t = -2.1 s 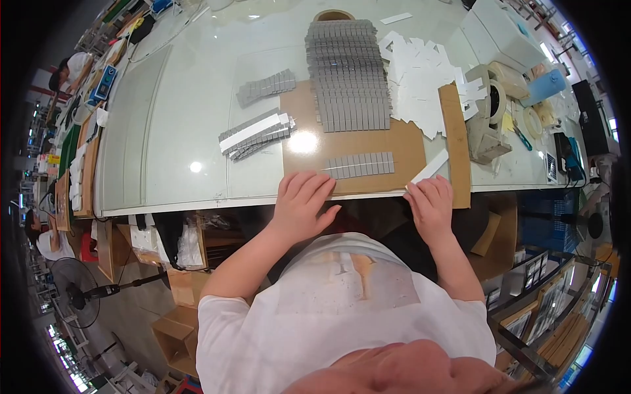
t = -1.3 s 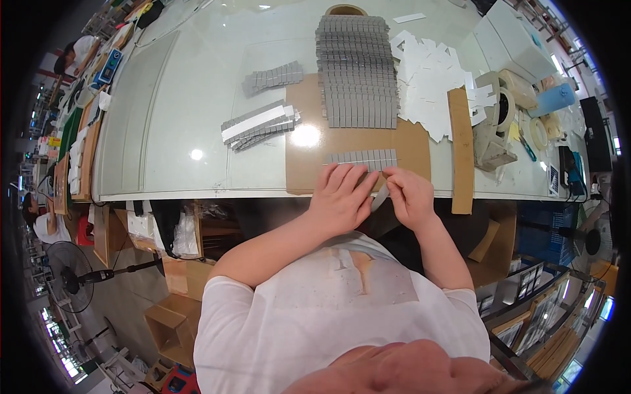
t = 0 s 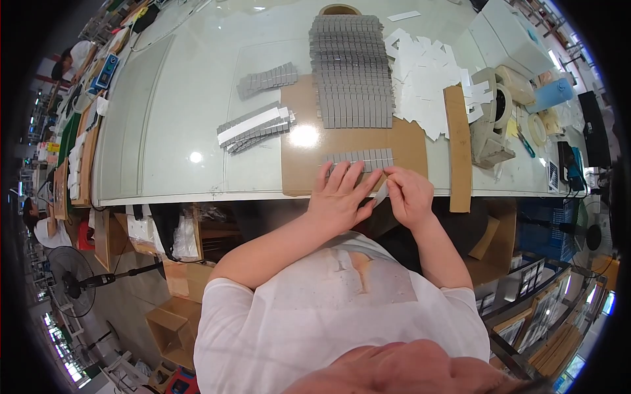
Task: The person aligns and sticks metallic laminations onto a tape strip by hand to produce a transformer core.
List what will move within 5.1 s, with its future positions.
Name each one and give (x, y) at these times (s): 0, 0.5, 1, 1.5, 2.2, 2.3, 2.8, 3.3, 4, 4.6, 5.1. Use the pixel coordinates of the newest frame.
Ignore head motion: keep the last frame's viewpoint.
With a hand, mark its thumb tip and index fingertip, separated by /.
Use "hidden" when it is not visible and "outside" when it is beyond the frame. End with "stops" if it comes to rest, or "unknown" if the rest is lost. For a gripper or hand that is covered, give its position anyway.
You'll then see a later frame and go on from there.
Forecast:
white paper strip: (380, 194) (378, 195) (343, 196) (334, 189) (349, 198) (349, 200) (350, 198) (364, 197) (354, 162) stops
left hand: (371, 202)/(379, 173) (326, 201)/(330, 185) (331, 199)/(333, 186) (330, 197)/(330, 185) (344, 203)/(344, 176) (344, 202)/(346, 175) (344, 202)/(345, 176) (338, 203)/(338, 179) (337, 199)/(335, 177) stops
right hand: (388, 181)/(391, 179) (396, 188)/(395, 185) (353, 197)/(353, 191) (342, 197)/(341, 190) (357, 190)/(358, 188) (357, 190)/(358, 188) (356, 191)/(358, 187) (378, 189)/(378, 186) (392, 151)/(393, 146) (392, 154)/(392, 150) (404, 158)/(407, 148)

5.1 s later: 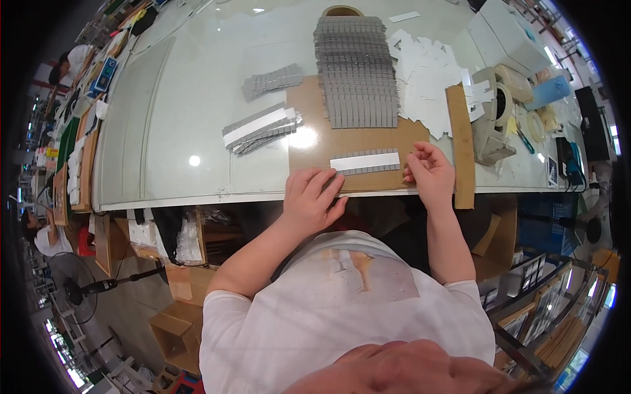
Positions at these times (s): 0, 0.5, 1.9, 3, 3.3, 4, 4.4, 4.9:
piece of clear tape: hidden (500, 146) (363, 206) (363, 205) (370, 197) (376, 184) (367, 183) (362, 194)
left hand: (341, 198)/(341, 179) (334, 198)/(338, 179) (350, 219)/(351, 215) (353, 214)/(352, 209) (351, 206)/(352, 201) (353, 196)/(351, 193) (344, 192)/(343, 191) (335, 200)/(335, 197)
right hand: (408, 157)/(411, 147) (505, 138)/(504, 142) (375, 213)/(376, 204) (375, 210)/(380, 209) (386, 198)/(389, 197) (395, 179)/(396, 177) (389, 181)/(390, 180) (385, 192)/(389, 189)

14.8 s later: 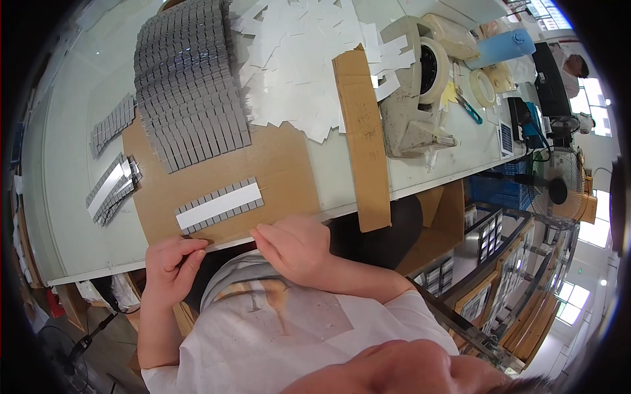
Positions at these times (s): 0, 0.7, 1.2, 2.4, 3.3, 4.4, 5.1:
white paper strip: (219, 205) (219, 205) (219, 205) (227, 196) (234, 195) stops
piece of clear tape: (231, 238) (236, 228) (230, 219) (236, 193) (239, 190) hidden hidden
left hand: (202, 250)/(203, 246) (205, 242)/(206, 233) (203, 233)/(197, 224) (211, 209)/(200, 208) (217, 208)/(203, 207) (230, 254)/(213, 217) (219, 247)/(209, 229)
right hand: (257, 233)/(260, 230) (262, 228)/(267, 230) (259, 213)/(265, 214) (267, 187)/(272, 183) (276, 208)/(289, 180) (417, 162)/(439, 153) (453, 134)/(459, 130)

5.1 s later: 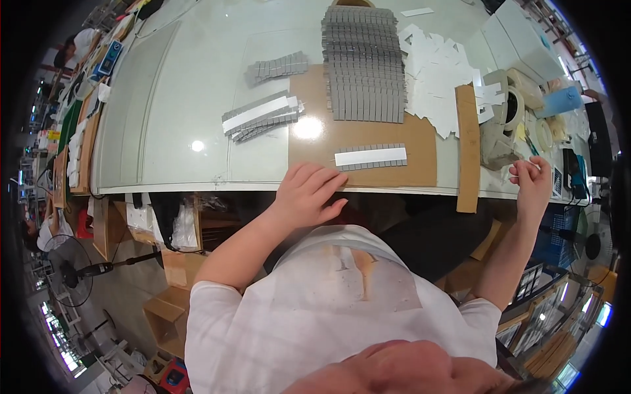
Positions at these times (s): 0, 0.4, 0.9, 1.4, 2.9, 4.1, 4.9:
white paper strip: (371, 156) (371, 156) (371, 156) (370, 156) (248, 110) stops
row of grey metal laminations: (371, 157) (371, 157) (371, 157) (369, 157) (249, 112) stops
white paper strip: hidden hidden hidden hidden hidden (428, 159) (359, 209)
left hand: (340, 198)/(344, 177) (341, 199)/(342, 175) (342, 198)/(343, 174) (341, 196)/(343, 173) (355, 198)/(360, 155) (325, 198)/(327, 175) (334, 196)/(334, 170)
right hand: (520, 158)/(524, 158) (440, 187)/(440, 180) (361, 179)/(347, 170) (346, 187)/(353, 160) (416, 133)/(428, 111) (454, 183)/(457, 181) (379, 177)/(375, 173)

